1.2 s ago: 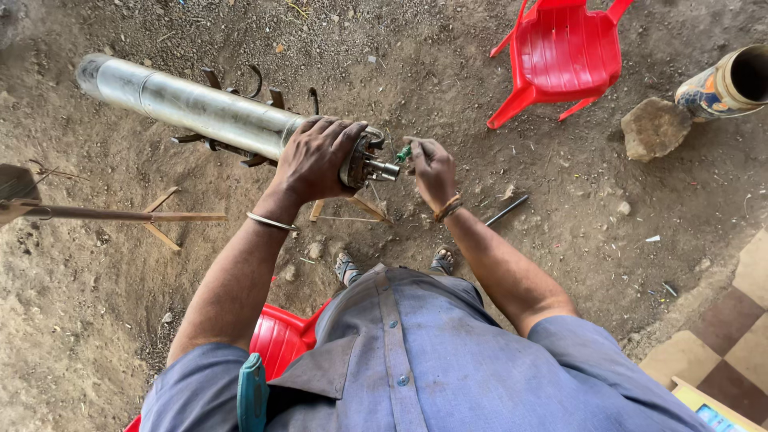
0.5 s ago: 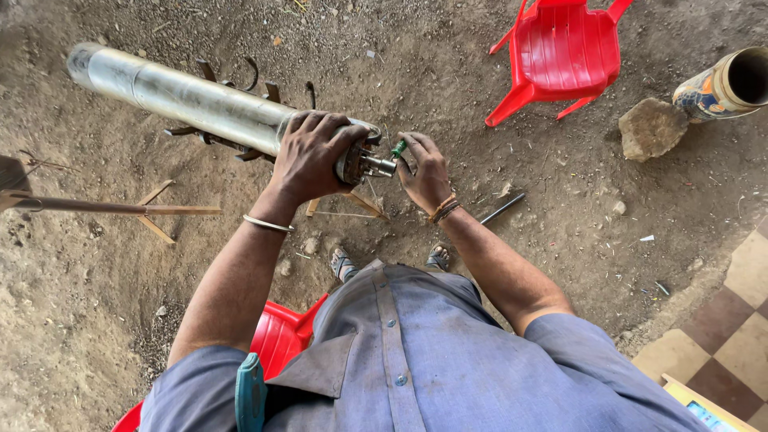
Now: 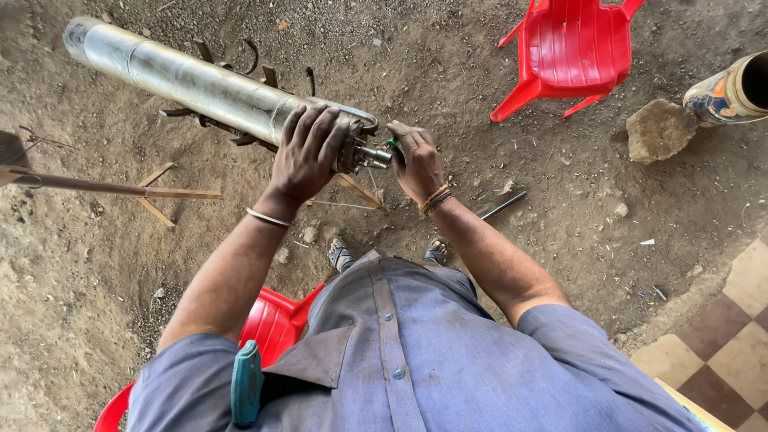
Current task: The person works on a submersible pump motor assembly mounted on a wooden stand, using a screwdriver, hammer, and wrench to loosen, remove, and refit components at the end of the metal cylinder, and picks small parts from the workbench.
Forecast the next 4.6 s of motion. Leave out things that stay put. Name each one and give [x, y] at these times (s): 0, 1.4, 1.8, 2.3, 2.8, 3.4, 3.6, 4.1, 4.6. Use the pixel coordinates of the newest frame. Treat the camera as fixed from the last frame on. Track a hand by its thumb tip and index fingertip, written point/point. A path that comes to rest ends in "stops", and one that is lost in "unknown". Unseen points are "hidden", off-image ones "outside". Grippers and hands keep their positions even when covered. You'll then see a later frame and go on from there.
steel pump motor cylinder: [216, 95] [237, 87] [234, 89] [242, 91] [262, 88] [253, 91] [246, 89] [256, 95] [249, 94]
green-handled screwdriver: [391, 144] [371, 201] [373, 202] [374, 194] [378, 189] [389, 199] [386, 203] [385, 246] [405, 243]
left hand: [345, 141]/[345, 114] [344, 174]/[363, 126] [349, 174]/[352, 114] [346, 173]/[361, 121] [354, 170]/[367, 115] [354, 175]/[373, 120] [355, 179]/[360, 108] [360, 190]/[358, 113] [355, 216]/[349, 199]
right hand: [391, 139]/[391, 120] [367, 198]/[360, 205] [369, 201]/[362, 206] [364, 201]/[362, 202] [370, 191]/[367, 194] [380, 202]/[378, 200] [374, 208]/[373, 206] [374, 250]/[374, 247] [389, 260]/[397, 252]

